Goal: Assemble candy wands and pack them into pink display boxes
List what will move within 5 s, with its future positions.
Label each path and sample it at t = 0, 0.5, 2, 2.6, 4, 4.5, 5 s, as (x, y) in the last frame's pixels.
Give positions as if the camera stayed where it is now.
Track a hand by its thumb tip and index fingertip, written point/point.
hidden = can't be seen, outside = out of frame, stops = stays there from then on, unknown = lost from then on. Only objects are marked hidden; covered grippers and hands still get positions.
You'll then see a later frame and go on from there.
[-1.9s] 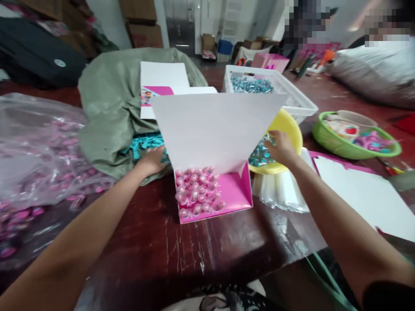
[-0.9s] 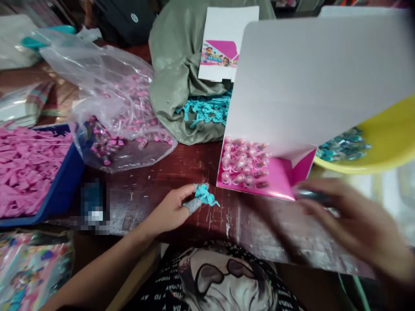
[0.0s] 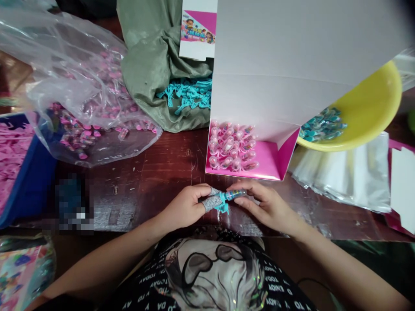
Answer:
teal plastic wand handles: (222, 203) (220, 199) (237, 189) (251, 170) (257, 133) stops
clear candy capsule: (235, 194) (233, 194) (253, 181) (270, 164) (265, 130) stops
clear candy capsule: hidden hidden (260, 192) (276, 174) hidden hidden hidden
teal plastic wand handles: hidden hidden hidden hidden hidden (179, 87) (194, 151)
left hand: (220, 203)/(227, 204) (215, 199)/(226, 200) (242, 193)/(240, 192) (256, 177)/(245, 181) (235, 129)/(235, 118) (189, 101)/(182, 94) (196, 153)/(198, 152)
right hand: (238, 203)/(232, 191) (233, 205)/(231, 188) (260, 199)/(253, 194) (288, 177)/(277, 165) (305, 122)/(311, 113) (301, 121)/(292, 123) (325, 128)/(323, 120)

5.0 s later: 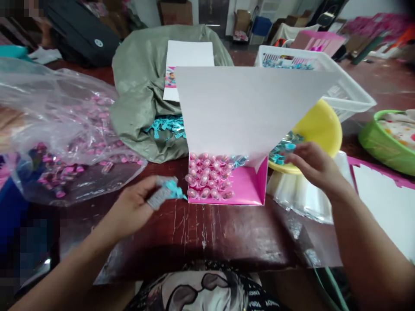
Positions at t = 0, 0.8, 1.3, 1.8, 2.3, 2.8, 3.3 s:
teal plastic wand handles: (172, 188) (218, 226) (235, 221) (224, 200) (229, 203) (242, 204) (239, 162)
clear candy capsule: (289, 148) (228, 225) (239, 200) (232, 185) (240, 188) (253, 185) (246, 160)
clear candy capsule: hidden hidden hidden hidden (251, 208) (265, 205) (256, 163)
left hand: (173, 191)/(177, 188) (204, 232)/(221, 226) (236, 216)/(231, 222) (233, 210)/(231, 200) (236, 213)/(232, 211) (241, 213)/(242, 220) (223, 166)/(236, 158)
right hand: (287, 158)/(285, 151) (228, 231)/(222, 226) (300, 159)/(292, 150) (283, 150)/(278, 146) (254, 214)/(248, 201) (268, 227)/(267, 186) (263, 165)/(266, 166)

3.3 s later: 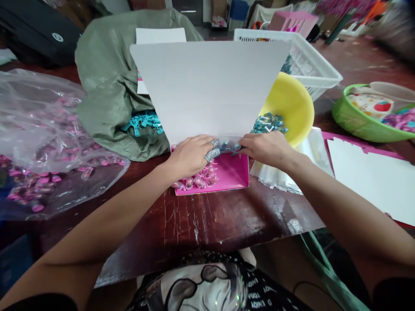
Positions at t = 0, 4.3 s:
left hand: (203, 155)/(216, 146) (151, 182)/(152, 178)
right hand: (242, 149)/(246, 149) (242, 191)/(239, 174)

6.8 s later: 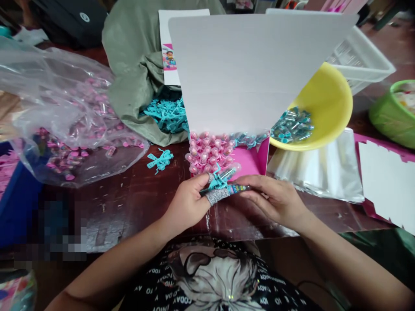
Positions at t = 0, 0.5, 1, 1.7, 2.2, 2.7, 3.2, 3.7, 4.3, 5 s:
teal plastic wand handles: (219, 181) (224, 182) (237, 142) (238, 143) (240, 145) (240, 145) hidden hidden hidden hidden
clear candy capsule: (230, 171) (233, 173) (243, 137) hidden hidden hidden hidden hidden hidden hidden
clear candy capsule: (240, 187) (247, 191) (251, 142) (252, 141) hidden hidden hidden hidden hidden hidden
teal plastic wand handles: (160, 160) (160, 160) (160, 160) (160, 160) (164, 157) (163, 165) (221, 199) (227, 205) (218, 193) (222, 192)
clear candy capsule: hidden hidden hidden hidden hidden (297, 128) (235, 195) (237, 199) (229, 185) (232, 183)
left hand: (226, 193)/(221, 194) (232, 195)/(226, 201) (229, 149)/(236, 146) (231, 137)/(234, 142) (165, 157)/(161, 152) (165, 171)/(164, 175) (220, 210)/(227, 202) (224, 207)/(231, 208) (218, 195)/(224, 191) (233, 204)/(231, 196)
right hand: (244, 195)/(238, 184) (252, 199)/(243, 165) (254, 148)/(256, 146) (246, 140)/(246, 138) (279, 132)/(287, 125) (290, 132)/(289, 125) (240, 205)/(235, 190) (242, 207)/(233, 195) (282, 143)/(274, 135) (259, 196)/(260, 178)

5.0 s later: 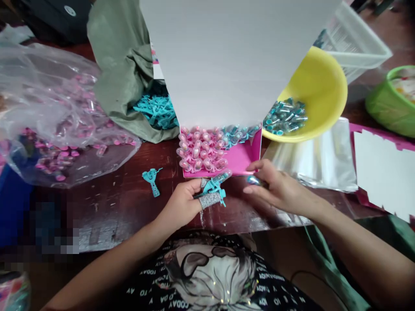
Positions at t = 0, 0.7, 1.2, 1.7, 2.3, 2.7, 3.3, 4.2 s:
teal plastic wand handles: (213, 187) (213, 196) (217, 189) (236, 137) (233, 139) (234, 139) (235, 139) hidden
clear candy capsule: (223, 177) (231, 187) (232, 180) (244, 131) (239, 133) (238, 133) (240, 133) hidden
clear candy capsule: (253, 181) (232, 199) (237, 191) (271, 136) (251, 135) (253, 134) (250, 134) hidden
left hand: (222, 198)/(221, 191) (220, 202)/(222, 197) (225, 196)/(222, 194) (221, 147)/(228, 139) (216, 145)/(226, 141) (216, 145)/(226, 140) (215, 143)/(225, 137) (165, 203)/(175, 194)
right hand: (249, 189)/(251, 171) (229, 204)/(225, 202) (247, 195)/(240, 188) (266, 145)/(263, 142) (254, 139)/(259, 140) (255, 141)/(257, 139) (250, 143)/(249, 141) (235, 185)/(220, 172)

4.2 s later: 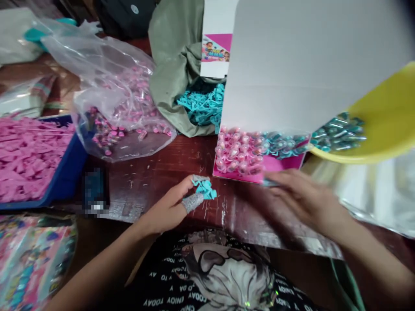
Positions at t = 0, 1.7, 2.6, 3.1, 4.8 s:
teal plastic wand handles: (205, 188) (226, 199) (241, 197) (283, 154) hidden
clear candy capsule: (271, 182) (236, 187) (252, 187) hidden hidden
clear candy capsule: hidden hidden (261, 206) (305, 157) hidden
left hand: (204, 194)/(211, 188) (235, 209)/(234, 206) (250, 211)/(250, 210) (237, 170)/(241, 162) (191, 183)/(195, 176)

